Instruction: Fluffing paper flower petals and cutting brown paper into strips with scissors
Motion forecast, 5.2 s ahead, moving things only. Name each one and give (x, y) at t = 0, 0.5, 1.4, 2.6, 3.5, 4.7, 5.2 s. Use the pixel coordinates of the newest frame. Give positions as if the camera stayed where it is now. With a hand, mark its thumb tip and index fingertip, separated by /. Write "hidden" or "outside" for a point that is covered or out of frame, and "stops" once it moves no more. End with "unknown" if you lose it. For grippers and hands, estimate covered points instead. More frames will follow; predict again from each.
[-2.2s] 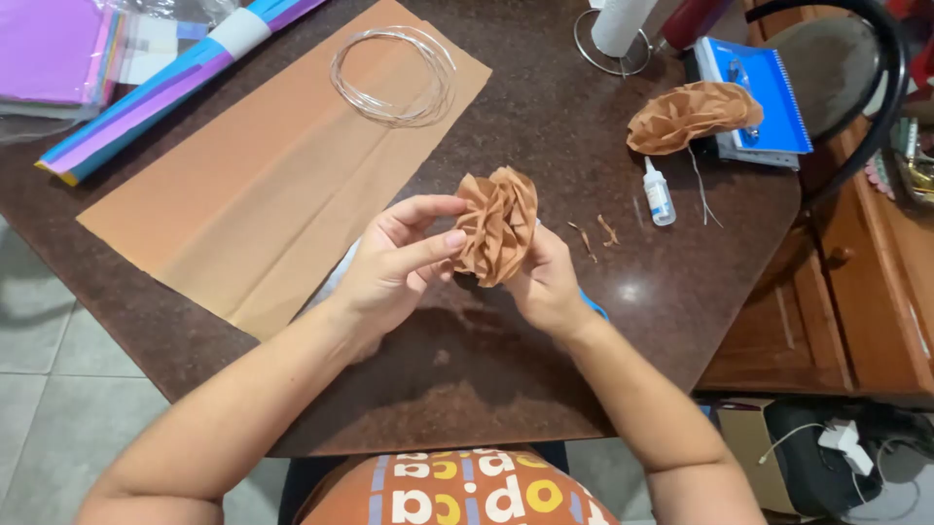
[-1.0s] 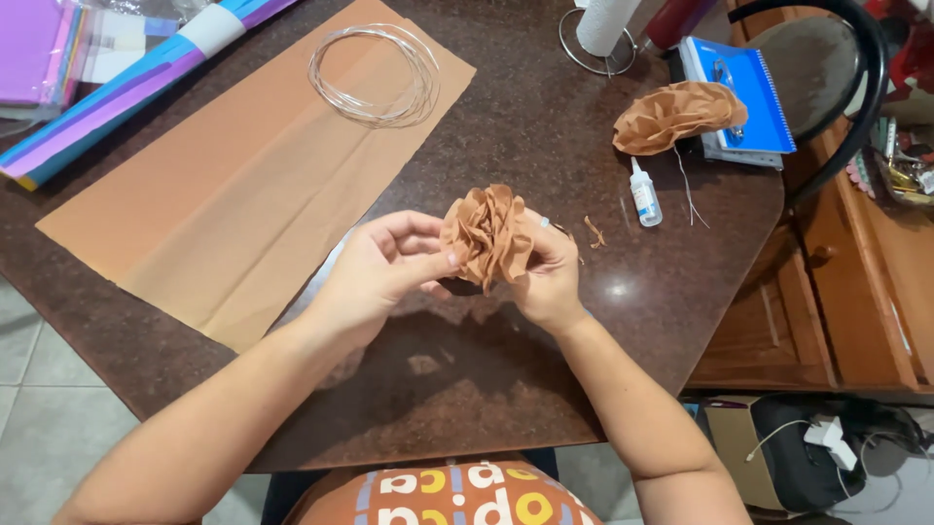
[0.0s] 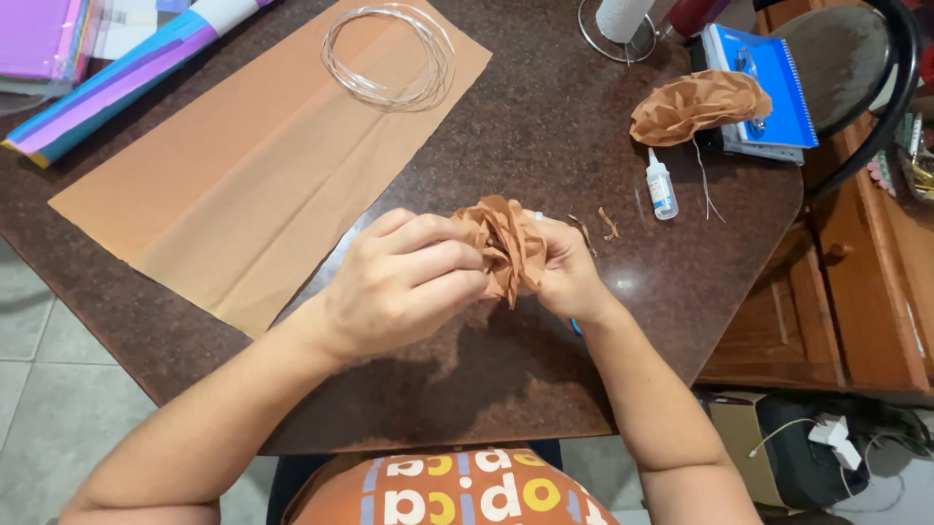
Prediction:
brown paper flower: (504, 248) (492, 262) (501, 234) (498, 248) (500, 279) (481, 305) (483, 309)
left hand: (493, 284)/(484, 285) (483, 265)/(471, 264) (479, 249)/(471, 248) (466, 250)/(474, 249) (482, 292)/(461, 265) (469, 297)/(482, 274) (484, 313)/(487, 298)
right hand: (483, 272)/(479, 248) (490, 277)/(486, 279) (503, 241)/(491, 220) (488, 266)/(475, 224) (494, 286)/(488, 281) (491, 293)/(482, 296) (490, 299)/(488, 305)

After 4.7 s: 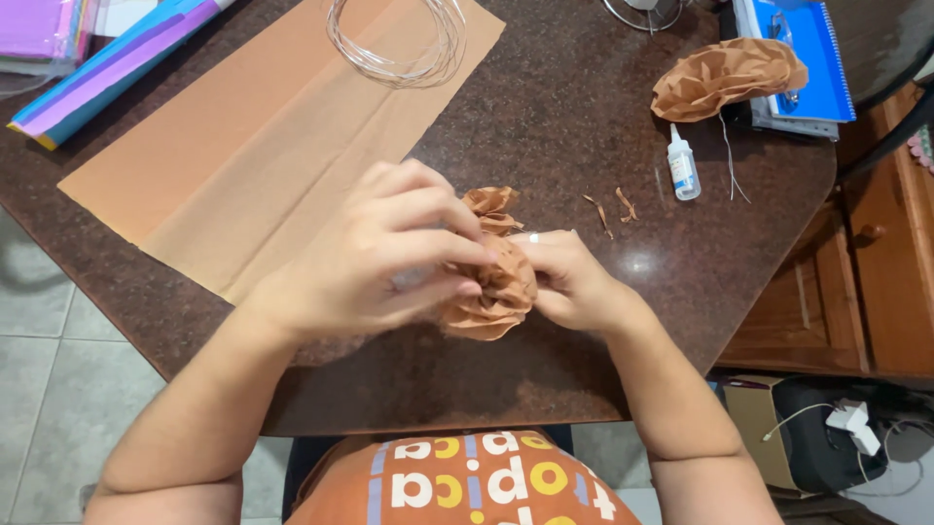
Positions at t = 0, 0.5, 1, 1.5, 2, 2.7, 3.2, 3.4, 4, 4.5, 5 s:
brown paper flower: (493, 289) (496, 292) (484, 308) (482, 304) (468, 319) (472, 316) (466, 311) (469, 322) (500, 227) (508, 223) (507, 222)
left hand: (481, 282)/(494, 258) (496, 298)/(499, 282) (488, 280)/(491, 272) (469, 288)/(457, 299) (477, 294)/(465, 303) (459, 302)/(470, 297) (467, 285)/(470, 248) (476, 296)/(474, 295) (493, 267)/(473, 241) (487, 245)/(476, 240) (493, 264)/(493, 248)
right hand: (504, 276)/(494, 279) (502, 282)/(501, 288) (498, 290)/(497, 298) (503, 282)/(520, 296) (496, 289)/(515, 302) (501, 280)/(516, 295) (492, 279)/(506, 288) (492, 284)/(492, 296) (515, 256)/(506, 253) (531, 247)/(543, 269) (526, 246)/(546, 270)

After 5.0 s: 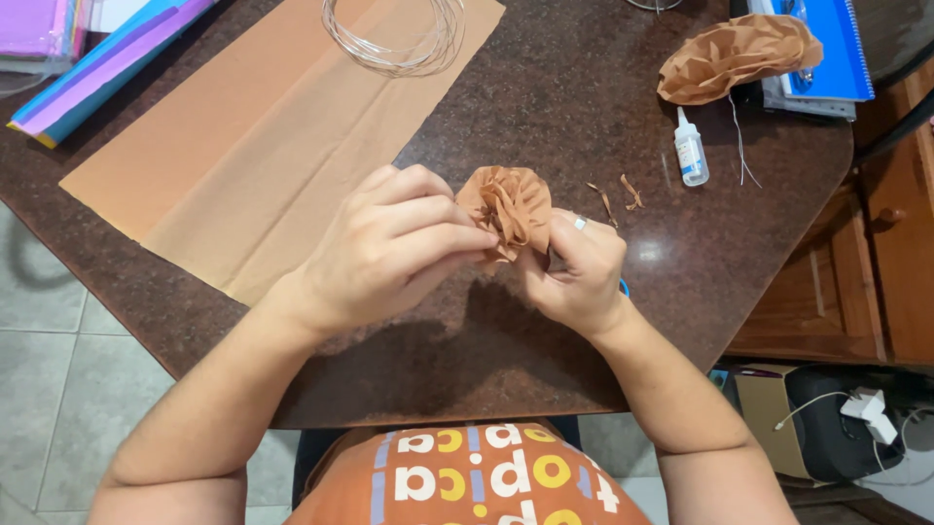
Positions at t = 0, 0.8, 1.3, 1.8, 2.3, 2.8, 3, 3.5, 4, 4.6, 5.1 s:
brown paper flower: (505, 211) (498, 218) (494, 227) (503, 221) (506, 225) (514, 270) (507, 271) (496, 275) (500, 263) (522, 263) (541, 254)
left hand: (489, 255)/(490, 238) (481, 254)/(471, 249) (492, 255)/(467, 255) (471, 242)/(453, 248) (497, 266)/(476, 274) (469, 305)/(490, 298) (482, 297)/(480, 300) (460, 258)/(446, 269) (470, 291)/(477, 278) (470, 243)/(467, 235) (494, 282)/(481, 259)
right hand: (527, 236)/(547, 260) (512, 242)/(527, 257) (500, 256)/(515, 258) (515, 248)/(520, 248) (521, 254)/(523, 244) (524, 249)/(543, 260) (518, 258)/(521, 253) (502, 272)/(504, 252) (499, 262)/(524, 261) (533, 227)/(565, 265) (564, 239)/(533, 221)

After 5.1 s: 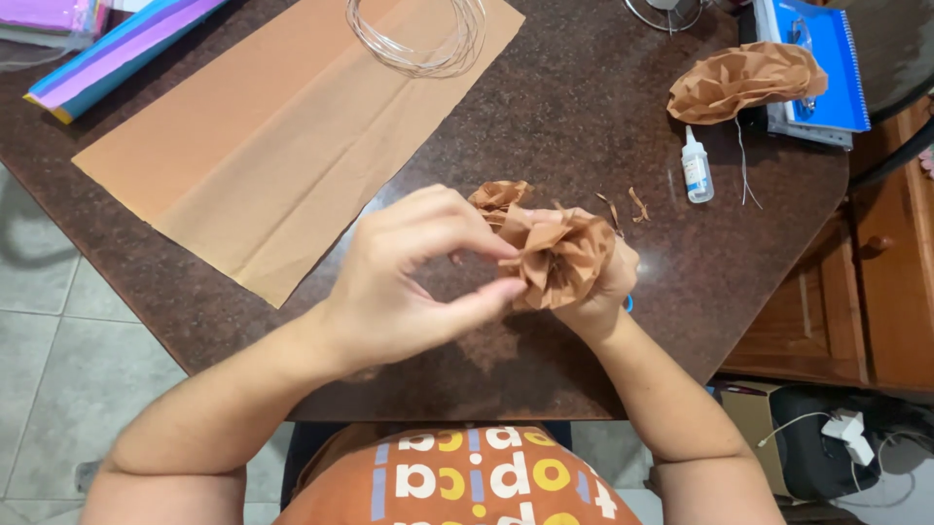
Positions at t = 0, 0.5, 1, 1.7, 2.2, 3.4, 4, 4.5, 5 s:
brown paper flower: (559, 258) (546, 276) (544, 270) (543, 273) (544, 278) (618, 151) (551, 152) (558, 159) (516, 265)
brown paper flower: (499, 204) (499, 204) (499, 204) (499, 204) (499, 204) (499, 204) (495, 208) (470, 168) (526, 143)
left hand: (522, 280)/(511, 258) (516, 273)/(518, 254) (530, 284)/(505, 277) (524, 292)/(533, 283) (525, 317)/(551, 304) (467, 179)/(466, 164) (513, 270)/(504, 237) (497, 204)/(490, 199) (500, 201)/(503, 186)
right hand: (577, 245)/(546, 226) (560, 255)/(541, 234) (537, 230)/(554, 247) (539, 249)/(540, 239) (575, 268)/(537, 243) (579, 172)/(583, 182) (541, 179)/(541, 184) (540, 182)/(542, 169) (529, 260)/(530, 242)

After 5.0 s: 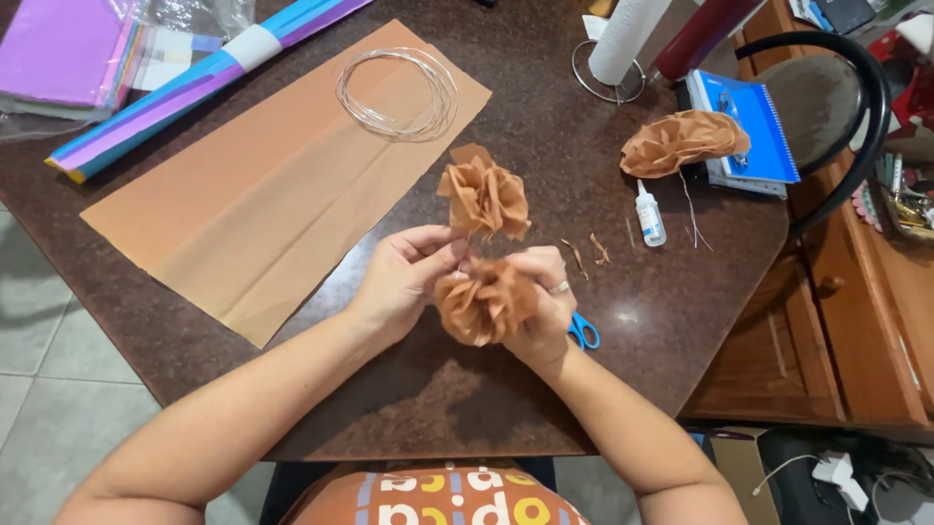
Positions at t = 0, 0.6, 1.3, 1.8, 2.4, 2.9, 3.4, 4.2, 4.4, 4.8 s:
brown paper flower: (483, 302) (493, 300) (510, 286) (505, 306) (502, 329) (511, 360) (466, 239) (489, 304) (463, 235) (466, 238)
brown paper flower: (485, 194) (497, 234) (500, 235) (503, 261) (525, 297) (522, 320) (466, 217) (489, 266) (464, 208) (467, 219)
left hand: (468, 245)/(471, 233) (491, 278)/(486, 266) (477, 274)/(476, 288) (504, 334)/(493, 210) (479, 339)/(506, 294) (500, 361)/(496, 350) (469, 260)/(467, 238) (483, 302)/(474, 292) (450, 238)/(444, 262) (448, 245)/(449, 253)
right hand: (494, 297)/(496, 281) (491, 291)/(514, 278) (496, 256)/(501, 255) (511, 254)/(513, 255) (500, 269)/(503, 269) (487, 281)/(492, 280) (463, 259)/(472, 265) (465, 264)/(476, 255) (456, 263)/(470, 242) (487, 255)/(490, 245)

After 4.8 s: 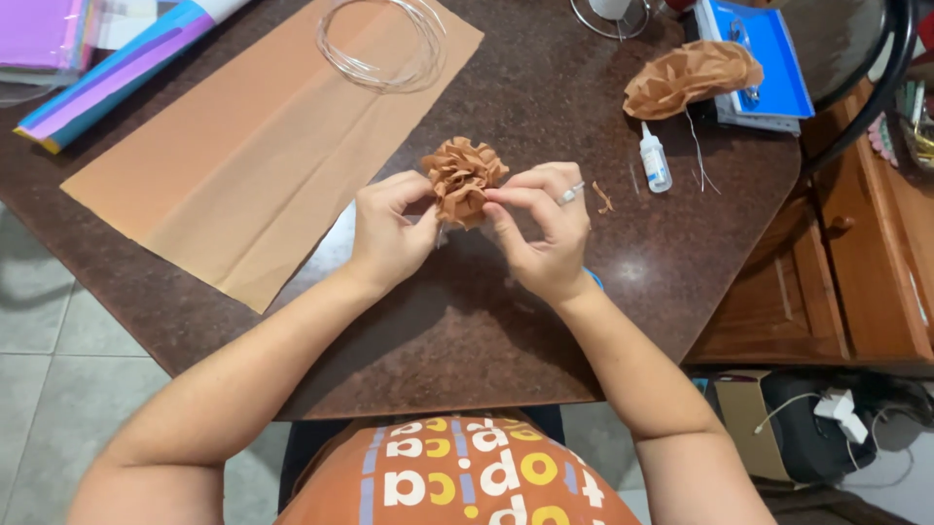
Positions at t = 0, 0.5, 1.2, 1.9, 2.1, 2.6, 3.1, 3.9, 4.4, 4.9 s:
brown paper flower: (464, 187) (468, 189) (471, 199) (471, 204) (468, 204) (469, 198) (462, 185) (455, 187) (470, 209) (468, 214)
brown paper flower: (464, 165) (467, 166) (470, 178) (471, 185) (467, 185) (471, 184) (462, 171) (460, 164) (477, 186) (475, 189)
left hand: (447, 196)/(447, 205) (447, 198)/(446, 205) (450, 209)/(454, 213) (453, 216)/(454, 218) (451, 217)/(453, 223) (462, 223)/(451, 231) (467, 202)/(458, 208) (451, 192)/(447, 202) (464, 228)/(451, 219) (455, 225)/(445, 224)
right hand: (486, 202)/(490, 191) (499, 199)/(508, 188) (493, 192)/(493, 191) (485, 207)/(480, 201) (479, 212)/(479, 206) (465, 212)/(465, 224) (465, 229)/(459, 218) (502, 244)/(522, 224) (489, 270)/(502, 264) (509, 237)/(514, 233)

